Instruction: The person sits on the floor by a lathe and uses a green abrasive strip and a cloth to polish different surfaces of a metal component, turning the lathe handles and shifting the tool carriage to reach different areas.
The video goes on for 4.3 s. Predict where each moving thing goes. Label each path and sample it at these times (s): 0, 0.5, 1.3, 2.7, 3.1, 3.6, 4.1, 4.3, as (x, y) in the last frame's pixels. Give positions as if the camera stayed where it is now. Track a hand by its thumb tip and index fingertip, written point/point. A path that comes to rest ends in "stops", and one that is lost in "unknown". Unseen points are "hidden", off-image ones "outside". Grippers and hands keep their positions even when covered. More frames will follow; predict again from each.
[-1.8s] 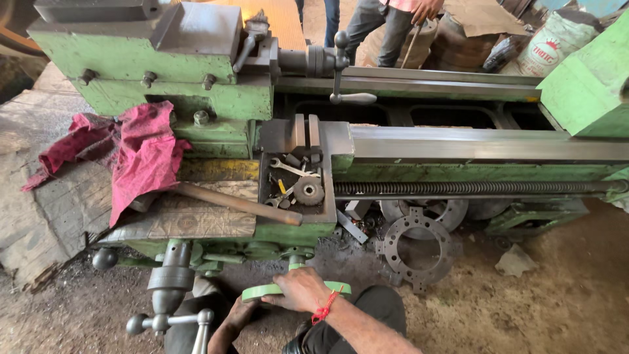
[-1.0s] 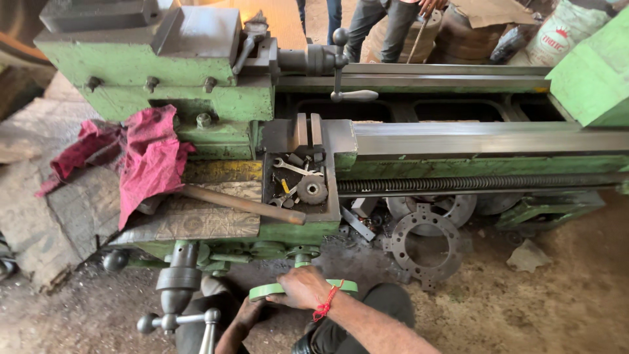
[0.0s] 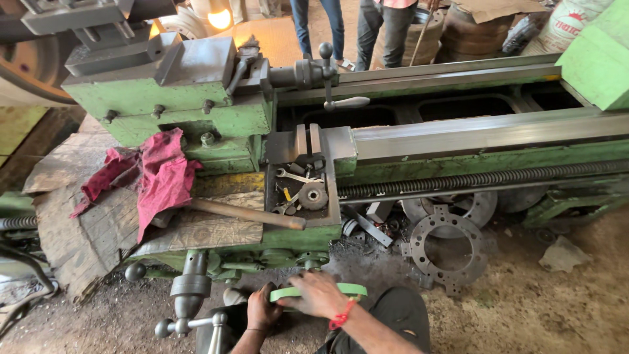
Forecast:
green lathe handwheel: (317, 295) (313, 295) (313, 294) (316, 293) (317, 296) (306, 300) (319, 293) (309, 300)
right hand: (281, 304)/(294, 287) (307, 300)/(319, 279) (303, 299)/(322, 275) (292, 304)/(303, 290) (287, 309)/(300, 291) (277, 313)/(289, 296) (285, 308)/(294, 292) (277, 311)/(290, 295)

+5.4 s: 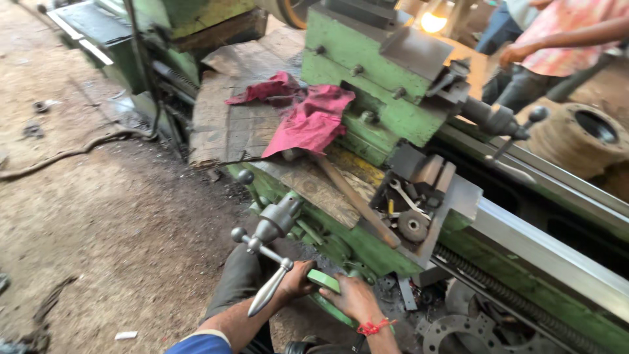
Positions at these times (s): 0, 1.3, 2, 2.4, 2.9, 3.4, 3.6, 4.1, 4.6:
green lathe handwheel: (334, 296) (346, 297) (348, 300) (347, 299) (345, 296) stops

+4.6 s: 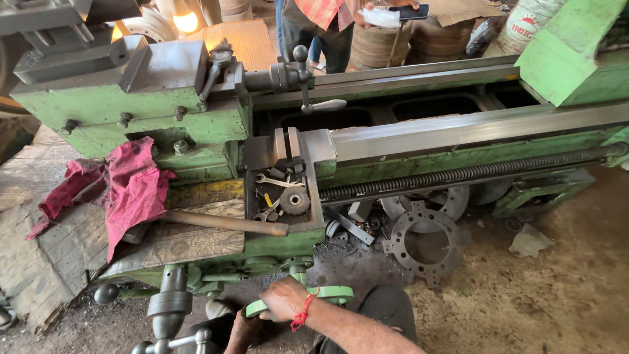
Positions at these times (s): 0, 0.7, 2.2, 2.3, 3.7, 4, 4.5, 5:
white tape roll in plastic wrap: (381, 17) (381, 17) (399, 168) (397, 174) (303, 197) (292, 200) (287, 200) (287, 200)
right hand: (264, 319)/(272, 303) (320, 181)/(320, 168) (429, 161)/(391, 156) (424, 170)/(384, 166) (292, 213)/(307, 180) (293, 218)/(304, 183) (280, 308)/(281, 285) (269, 313)/(283, 297)

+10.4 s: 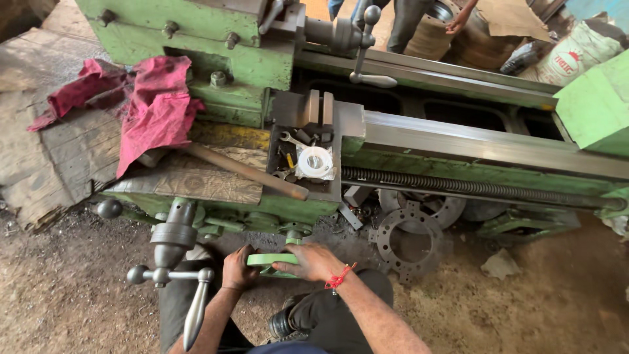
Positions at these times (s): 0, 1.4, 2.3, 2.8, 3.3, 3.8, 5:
left hand: (259, 260)/(252, 256) (257, 266)/(255, 255) (250, 266)/(245, 257) (261, 258)/(254, 252) (256, 256)/(251, 249) (276, 272)/(253, 245) (275, 277)/(251, 253)
right hand: (274, 268)/(290, 256) (267, 272)/(276, 255) (261, 269)/(274, 258) (268, 267)/(282, 254) (262, 263)/(274, 247) (264, 265)/(281, 253) (288, 267)/(299, 259)

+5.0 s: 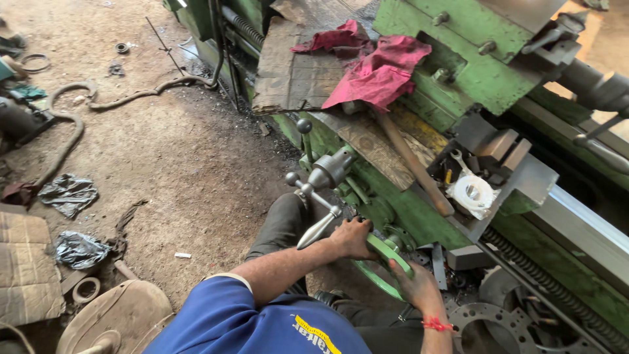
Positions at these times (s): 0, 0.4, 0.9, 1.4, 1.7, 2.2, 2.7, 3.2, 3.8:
right hand: (392, 264)/(400, 266) (388, 258)/(398, 270) (387, 260)/(402, 272) (386, 259)/(399, 270) (385, 259)/(396, 267) (383, 255)/(394, 265) (384, 249)/(392, 261) (383, 248)/(391, 257) (380, 248)/(389, 256)

